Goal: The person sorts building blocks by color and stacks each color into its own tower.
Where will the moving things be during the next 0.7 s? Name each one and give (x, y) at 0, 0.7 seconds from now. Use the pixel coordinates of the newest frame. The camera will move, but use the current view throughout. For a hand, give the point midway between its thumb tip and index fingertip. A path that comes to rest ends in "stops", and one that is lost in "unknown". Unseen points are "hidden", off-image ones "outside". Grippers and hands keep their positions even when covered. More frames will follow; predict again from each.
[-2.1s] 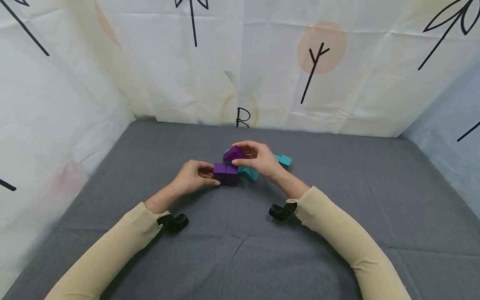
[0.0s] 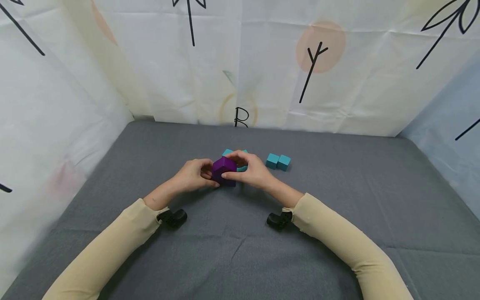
left hand: (215, 179) (211, 164)
right hand: (223, 167) (240, 144)

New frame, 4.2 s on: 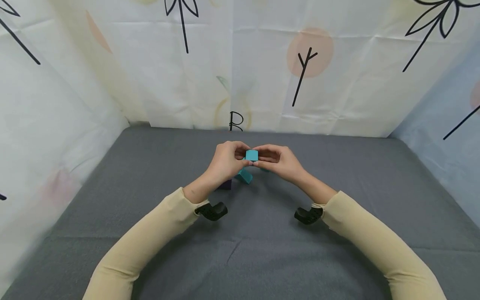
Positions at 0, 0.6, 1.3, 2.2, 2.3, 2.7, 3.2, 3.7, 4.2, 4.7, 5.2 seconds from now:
teal cube: (252, 156) (264, 168) (271, 178) stops
teal cube: (266, 163) (266, 163) (266, 163) (266, 163) (266, 163) (266, 163) (265, 161) (265, 161) (266, 159) (274, 153) (284, 162)
left hand: (251, 157) (264, 169) (269, 179) stops
right hand: (254, 158) (267, 170) (272, 180) (272, 181) (272, 179) (272, 163) (267, 160) (267, 162) (267, 158) (275, 154) (285, 162)

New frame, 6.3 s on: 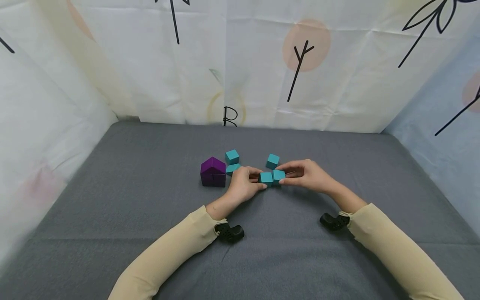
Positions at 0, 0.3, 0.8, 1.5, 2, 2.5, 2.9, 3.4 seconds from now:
right hand: (279, 177) (278, 179) (277, 179) (277, 176) (280, 164) (273, 155) (259, 152) (243, 149)

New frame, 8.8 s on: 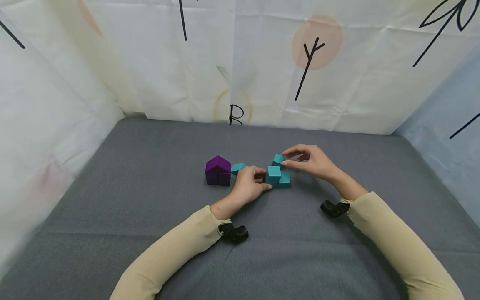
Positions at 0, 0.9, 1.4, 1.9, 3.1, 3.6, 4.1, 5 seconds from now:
teal cube: (278, 161) (279, 160) (279, 160) (279, 160) (287, 163) (288, 170) (286, 173) (286, 173)
right hand: (284, 160) (280, 158) (281, 161) (281, 162) (288, 163) (289, 170) (287, 174) (286, 177)

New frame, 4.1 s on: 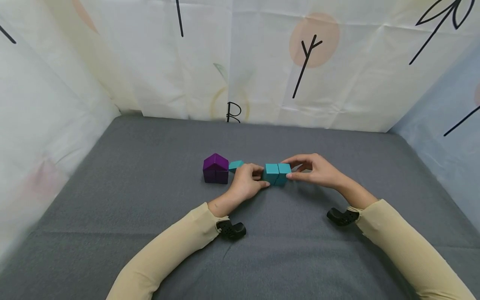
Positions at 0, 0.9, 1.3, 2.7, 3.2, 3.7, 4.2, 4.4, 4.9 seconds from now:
teal triangular block: (235, 165) (235, 165) (235, 165) (235, 165) (235, 165) (235, 165) (256, 175) (258, 174) (257, 170)
left hand: (267, 177) (267, 177) (267, 177) (262, 172) (257, 170) (253, 173) (252, 171) (252, 173) (255, 169)

